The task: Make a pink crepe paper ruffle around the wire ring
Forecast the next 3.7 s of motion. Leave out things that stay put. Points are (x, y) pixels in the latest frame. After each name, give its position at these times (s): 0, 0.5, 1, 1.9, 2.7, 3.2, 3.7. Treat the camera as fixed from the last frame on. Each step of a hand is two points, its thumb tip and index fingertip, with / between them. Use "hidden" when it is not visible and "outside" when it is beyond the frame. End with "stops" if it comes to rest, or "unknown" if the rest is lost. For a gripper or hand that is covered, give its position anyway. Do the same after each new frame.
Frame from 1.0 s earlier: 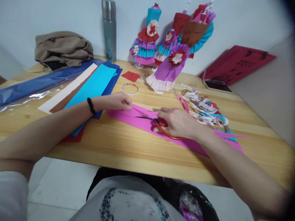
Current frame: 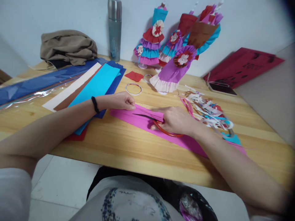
scissors with red and yellow handles: (157, 123) (157, 122) (153, 123) (152, 122) (152, 123) (149, 121) (149, 120)
left hand: (134, 110)/(126, 109) (128, 111)/(127, 110) (129, 110)/(127, 109) (134, 103)/(128, 109) (123, 113)/(131, 109) stops
right hand: (150, 123)/(148, 115) (150, 124)/(146, 114) (147, 123)/(143, 113) (146, 122)/(142, 114) (144, 124)/(141, 114) (141, 124)/(142, 117) (142, 121)/(143, 120)

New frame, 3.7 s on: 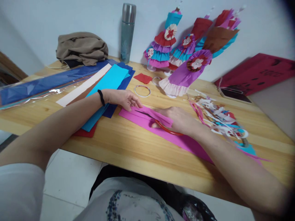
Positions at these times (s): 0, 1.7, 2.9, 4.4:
scissors with red and yellow handles: (158, 123) (172, 128) (168, 129) (167, 127)
long pink crepe paper sheet: (185, 141) (211, 153) (206, 150) (203, 149)
narrow pink crepe paper strip: (159, 117) (174, 134) (161, 133) (158, 134)
left hand: (130, 114)/(140, 110) (155, 119)/(157, 118) (155, 118)/(150, 116) (153, 117)/(147, 114)
right hand: (151, 123)/(151, 122) (163, 133)/(158, 121) (166, 127)/(157, 120) (162, 125)/(156, 121)

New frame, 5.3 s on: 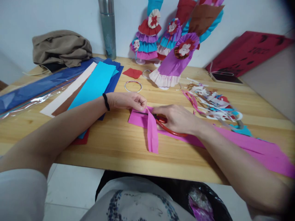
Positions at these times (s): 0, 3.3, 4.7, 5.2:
scissors with red and yellow handles: (161, 120) (164, 122) (129, 135) (129, 135)
long pink crepe paper sheet: (198, 140) (213, 137) (213, 137) (210, 136)
narrow pink crepe paper strip: (152, 130) (247, 79) (211, 84) (211, 84)
left hand: (145, 114)/(140, 112) (204, 100)/(209, 104) (127, 95)/(126, 98) (127, 113)/(125, 116)
right hand: (156, 120)/(150, 118) (160, 122)/(156, 118) (143, 128)/(143, 122) (156, 125)/(154, 127)

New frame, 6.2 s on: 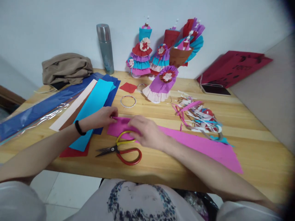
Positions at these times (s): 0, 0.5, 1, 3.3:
scissors with red and yellow handles: (121, 150) (119, 153) (192, 110) (208, 129)
long pink crepe paper sheet: (177, 140) (170, 139) (148, 133) (116, 120)
left hand: (115, 120)/(114, 120) (120, 118)/(116, 117) (104, 106)/(106, 103) (157, 122)/(154, 127)
right hand: (130, 133)/(126, 130) (123, 154)/(118, 150) (186, 118)/(185, 98) (204, 131)/(194, 131)

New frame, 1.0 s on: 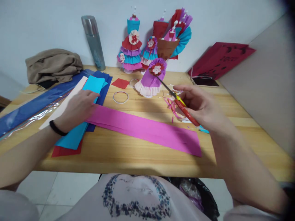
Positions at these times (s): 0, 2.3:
scissors with red and yellow handles: (179, 101) (196, 120)
long pink crepe paper sheet: (141, 127) (110, 117)
left hand: (95, 104)/(97, 100) (149, 116)/(147, 121)
right hand: (173, 109)/(172, 90) (192, 122)/(184, 123)

